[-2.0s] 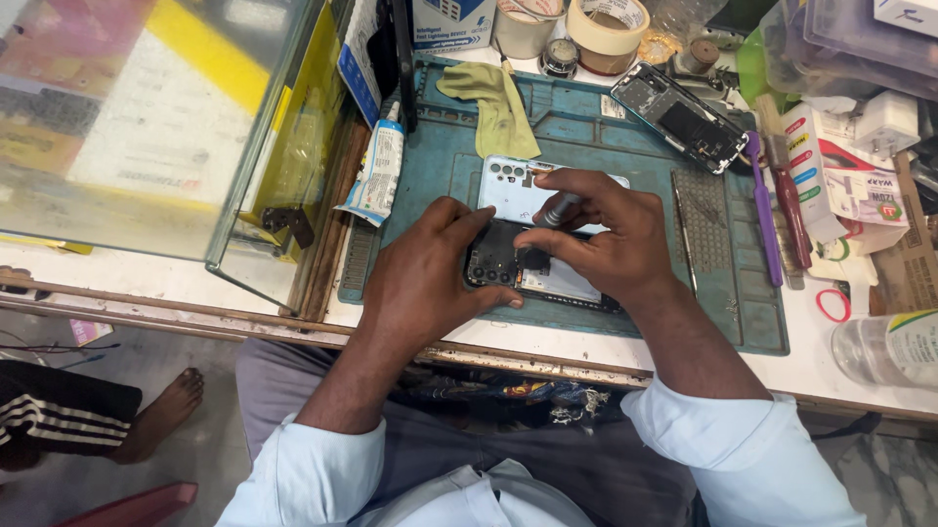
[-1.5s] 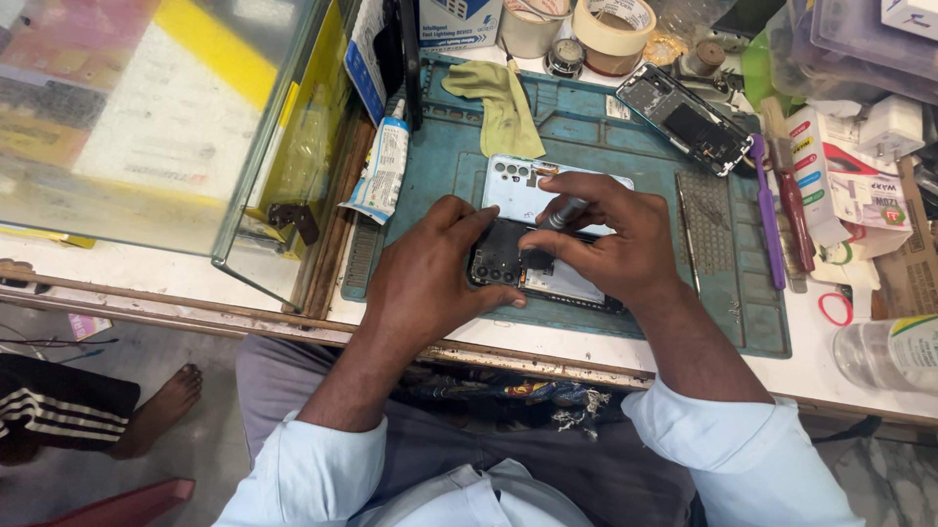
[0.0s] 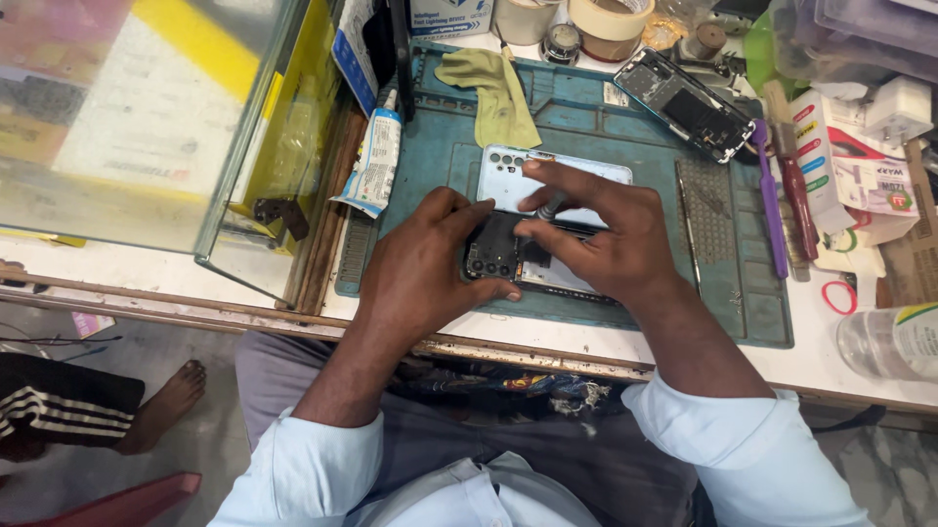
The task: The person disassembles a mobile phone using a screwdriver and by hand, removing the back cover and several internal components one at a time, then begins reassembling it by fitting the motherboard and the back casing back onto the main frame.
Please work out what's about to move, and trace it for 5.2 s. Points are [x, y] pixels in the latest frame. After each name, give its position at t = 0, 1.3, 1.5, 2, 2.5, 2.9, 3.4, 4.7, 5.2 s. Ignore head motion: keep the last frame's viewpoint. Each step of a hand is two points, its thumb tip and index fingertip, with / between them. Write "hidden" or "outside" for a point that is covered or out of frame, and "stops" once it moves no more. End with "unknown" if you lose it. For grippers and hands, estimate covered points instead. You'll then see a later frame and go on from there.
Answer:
grey precision screwdriver: [548, 209] [550, 214] [551, 213] [552, 214] [548, 207] [595, 165] [636, 142] [538, 236] [534, 245]
left hand: [515, 305]/[486, 208] [518, 304]/[486, 206] [518, 304]/[486, 206] [518, 305]/[489, 205] [475, 220]/[482, 207] [471, 219]/[479, 208] [470, 217]/[477, 204] [486, 254]/[480, 207] [478, 255]/[480, 205]
right hand: [519, 234]/[525, 161] [577, 225]/[527, 176] [577, 221]/[523, 177] [559, 227]/[524, 182] [542, 232]/[542, 145] [576, 188]/[617, 97] [618, 139]/[634, 131] [518, 267]/[518, 195] [527, 271]/[516, 223]

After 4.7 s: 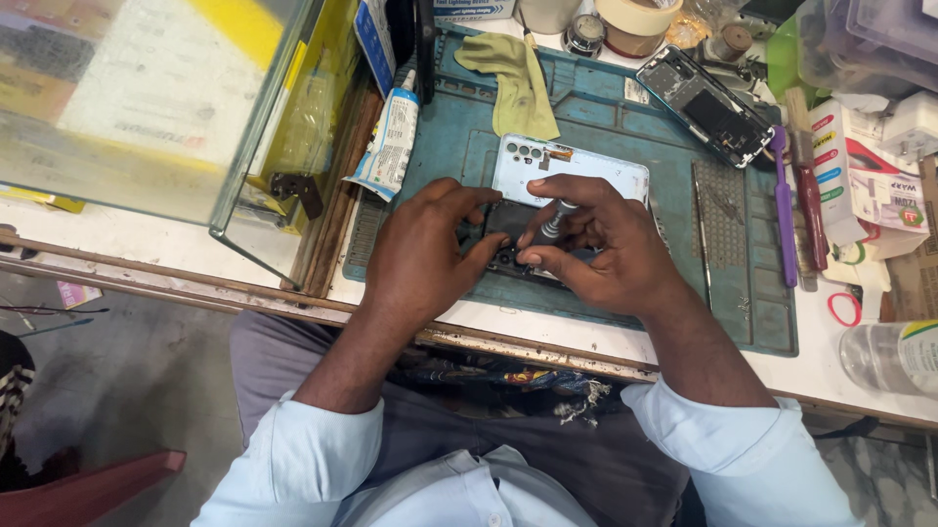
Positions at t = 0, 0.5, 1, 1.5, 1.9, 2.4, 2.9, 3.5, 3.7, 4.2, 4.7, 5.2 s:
grey precision screwdriver: [551, 230] [548, 238] [553, 243] [559, 235] [558, 235] [564, 232] [564, 238] [594, 208] [648, 163] [670, 152] [647, 162] [526, 226]
left hand: [496, 245]/[492, 197] [487, 246]/[493, 194] [491, 243]/[492, 200] [497, 242]/[494, 201] [496, 244]/[494, 201] [496, 242]/[493, 201] [496, 246]/[495, 203] [496, 242]/[496, 201] [496, 244]/[496, 202] [496, 237]/[494, 199] [488, 227]/[493, 194] [483, 232]/[493, 191]
right hand: [528, 261]/[535, 187] [538, 265]/[532, 215] [522, 271]/[529, 204] [549, 261]/[544, 199] [532, 278]/[537, 193] [555, 251]/[539, 193] [561, 254]/[540, 204] [574, 227]/[610, 131] [617, 163]/[638, 151] [649, 137]/[662, 139] [618, 165]/[629, 150] [515, 248]/[527, 181]

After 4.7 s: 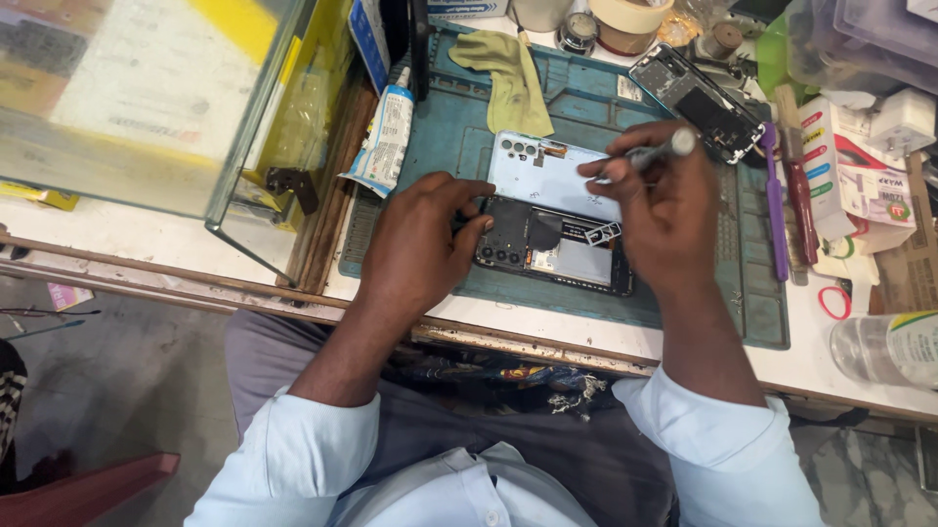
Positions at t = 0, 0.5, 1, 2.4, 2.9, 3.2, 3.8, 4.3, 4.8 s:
grey precision screwdriver: [640, 158] [522, 222] [518, 228] [508, 223] [510, 218] stops
right hand: [612, 161]/[623, 146] [511, 244]/[522, 177] [506, 247]/[514, 187] [488, 247]/[491, 179] [498, 231]/[493, 179] [521, 231]/[494, 185] [529, 234]/[492, 187] [499, 250]/[504, 175] [509, 241]/[511, 159]

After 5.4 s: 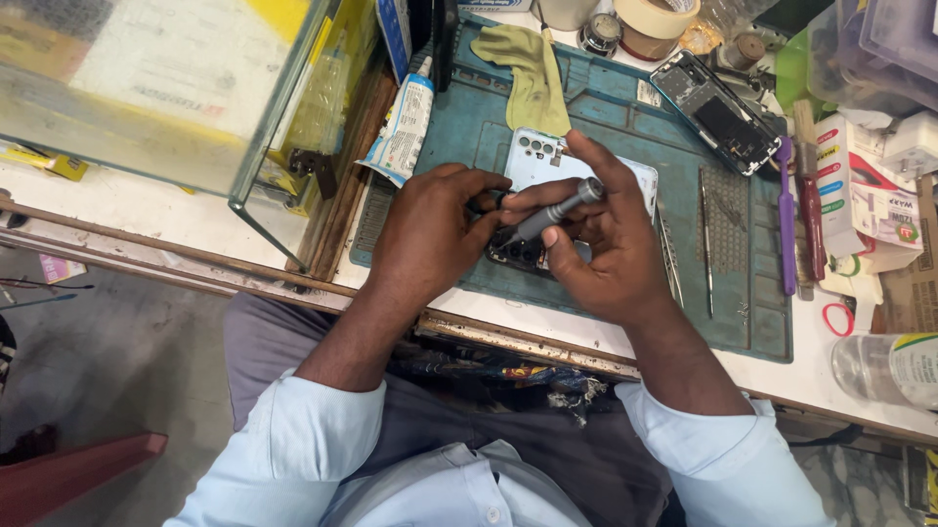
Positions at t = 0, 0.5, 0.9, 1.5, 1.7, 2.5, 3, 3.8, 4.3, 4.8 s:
grey precision screwdriver: [547, 217] [539, 216] [553, 205] [680, 144] [686, 143] [538, 144] [534, 151] [527, 155] stops
left hand: [494, 222]/[501, 185] [494, 221]/[502, 184] [501, 223]/[502, 186] [499, 222]/[504, 186] [498, 221]/[503, 185] [523, 245]/[492, 199] [519, 242]/[493, 201] stops
right hand: [549, 233]/[574, 137] [538, 233]/[545, 153] [552, 218]/[582, 133] [661, 137]/[673, 133] [670, 132]/[681, 137] [515, 163]/[539, 81] [508, 173]/[537, 103] [512, 174]/[519, 109] [502, 178]/[526, 111] [543, 178]/[510, 109]

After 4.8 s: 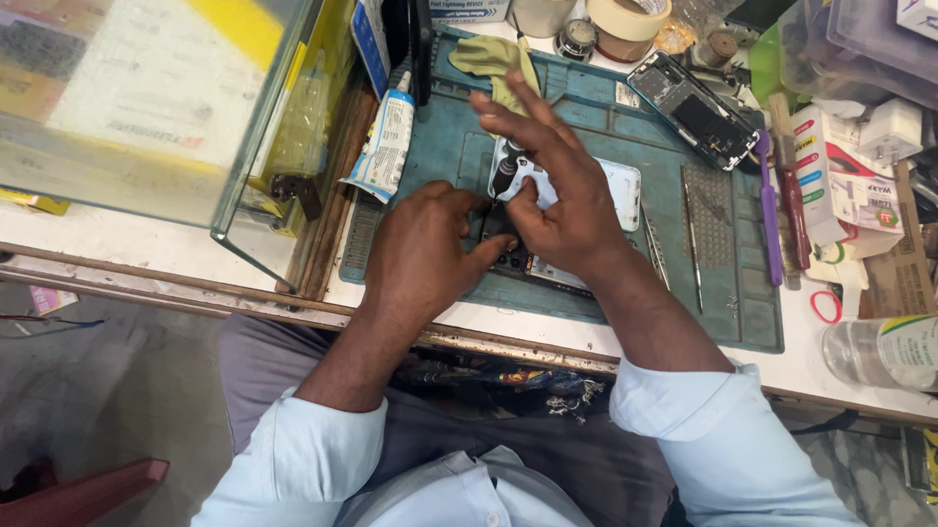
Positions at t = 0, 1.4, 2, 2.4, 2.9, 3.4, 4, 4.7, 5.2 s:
grey precision screwdriver: [507, 168] [516, 158] [522, 165] [525, 162] [603, 131] [663, 139] [712, 128] [703, 193] [709, 238]
left hand: [506, 250]/[483, 211] [506, 249]/[485, 210] [505, 247]/[483, 210] [505, 248]/[484, 209] [500, 226]/[486, 201] [493, 195]/[480, 192] [571, 193]/[583, 190] [493, 285]/[504, 196] [504, 297]/[497, 204]
right hand: [528, 185]/[491, 121] [529, 182]/[519, 112] [545, 177]/[513, 121] [529, 179]/[541, 85] [565, 141]/[609, 63] [580, 132]/[632, 56] [624, 126]/[665, 62] [655, 197]/[662, 166] [631, 203]/[644, 169]

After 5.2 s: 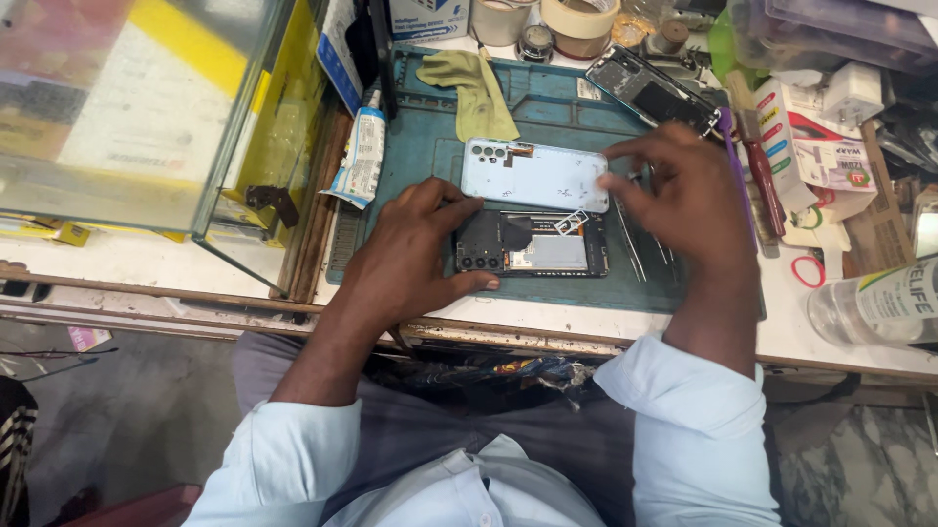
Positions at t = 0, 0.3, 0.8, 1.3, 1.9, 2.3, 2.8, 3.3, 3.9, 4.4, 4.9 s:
left hand: [489, 290]/[474, 203] [491, 291]/[476, 204] [497, 287]/[479, 208] [477, 285]/[479, 204] [464, 286]/[476, 209] [461, 287]/[477, 206] [464, 291]/[478, 192] [472, 291]/[478, 177] [475, 293]/[476, 201] [476, 292]/[478, 207] [465, 274]/[466, 189]
right hand: [604, 190]/[613, 157] [530, 254]/[512, 231] [527, 231]/[523, 220] [529, 251]/[522, 234] [506, 281]/[518, 255] [500, 281]/[514, 256] [485, 281]/[514, 246] [484, 216]/[488, 211] [486, 205]/[498, 200] [534, 175]/[525, 179] [598, 173]/[595, 167]

